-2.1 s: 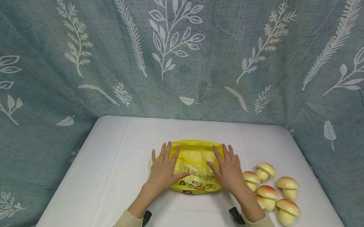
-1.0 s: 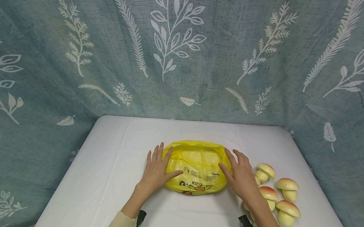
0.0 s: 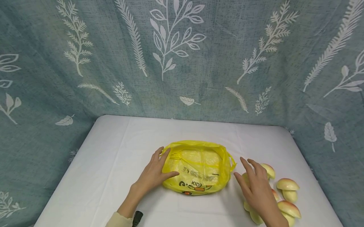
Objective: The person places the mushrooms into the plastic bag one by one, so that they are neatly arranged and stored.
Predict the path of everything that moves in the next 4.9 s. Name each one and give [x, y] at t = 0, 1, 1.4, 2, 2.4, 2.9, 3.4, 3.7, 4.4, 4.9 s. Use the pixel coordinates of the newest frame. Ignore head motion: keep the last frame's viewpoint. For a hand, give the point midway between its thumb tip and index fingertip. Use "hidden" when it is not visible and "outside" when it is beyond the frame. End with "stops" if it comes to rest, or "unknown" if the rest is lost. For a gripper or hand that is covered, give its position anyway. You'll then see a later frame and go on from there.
cream mushroom with red-tinted cap: [253, 212] [253, 212] [253, 212] [253, 212] [253, 212] [253, 212] [255, 207] [254, 206] [251, 203] [246, 194]
left hand: [179, 159] [176, 163] [176, 164] stops
right hand: [240, 163] [257, 177] [261, 184] [265, 194] [262, 205] [258, 206] [258, 206] [257, 205] [255, 201] [251, 194]

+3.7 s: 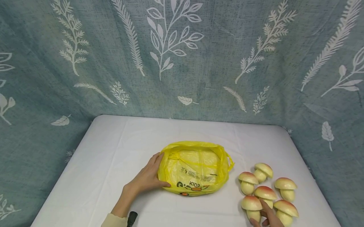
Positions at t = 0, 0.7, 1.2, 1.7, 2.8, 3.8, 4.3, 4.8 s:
cream mushroom with red-tinted cap: [252, 207] [249, 204] [244, 195] [237, 188] [220, 169] [209, 157] stops
right hand: [255, 205] [254, 201] [249, 194] [243, 187] [226, 169] [215, 157] stops

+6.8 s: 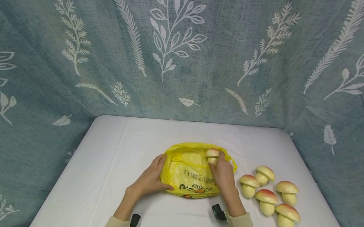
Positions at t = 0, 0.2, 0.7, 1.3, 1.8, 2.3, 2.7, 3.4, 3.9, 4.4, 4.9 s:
right hand: [218, 156] [218, 156] [219, 156] [223, 155] [231, 160] [243, 168] [247, 174] [253, 182] stops

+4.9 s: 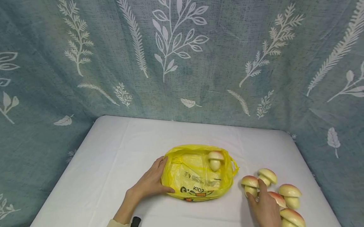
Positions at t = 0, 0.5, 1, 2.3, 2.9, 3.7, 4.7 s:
cream mushroom with red-tinted cap: [250, 185] [251, 185] [251, 182] [229, 172] [213, 168] [200, 161] [200, 159]
right hand: [256, 183] [256, 182] [256, 180] [233, 170] [218, 166] [206, 159] [205, 157]

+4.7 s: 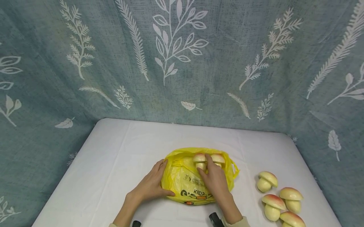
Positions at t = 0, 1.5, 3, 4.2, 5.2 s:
right hand: [205, 159] [205, 160] [224, 162] [262, 182] [279, 203]

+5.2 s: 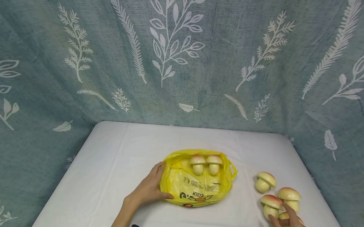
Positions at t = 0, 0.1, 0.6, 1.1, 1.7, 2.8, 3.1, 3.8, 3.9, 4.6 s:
cream mushroom with red-tinted cap: [271, 206] [271, 206] [271, 206] [272, 206] [271, 205] [270, 205] [268, 204] [259, 195] [258, 194] [241, 188]
right hand: [277, 203] [278, 205] [275, 204] [275, 206] [276, 205] [275, 204] [272, 203] [266, 195] [263, 194] [246, 187]

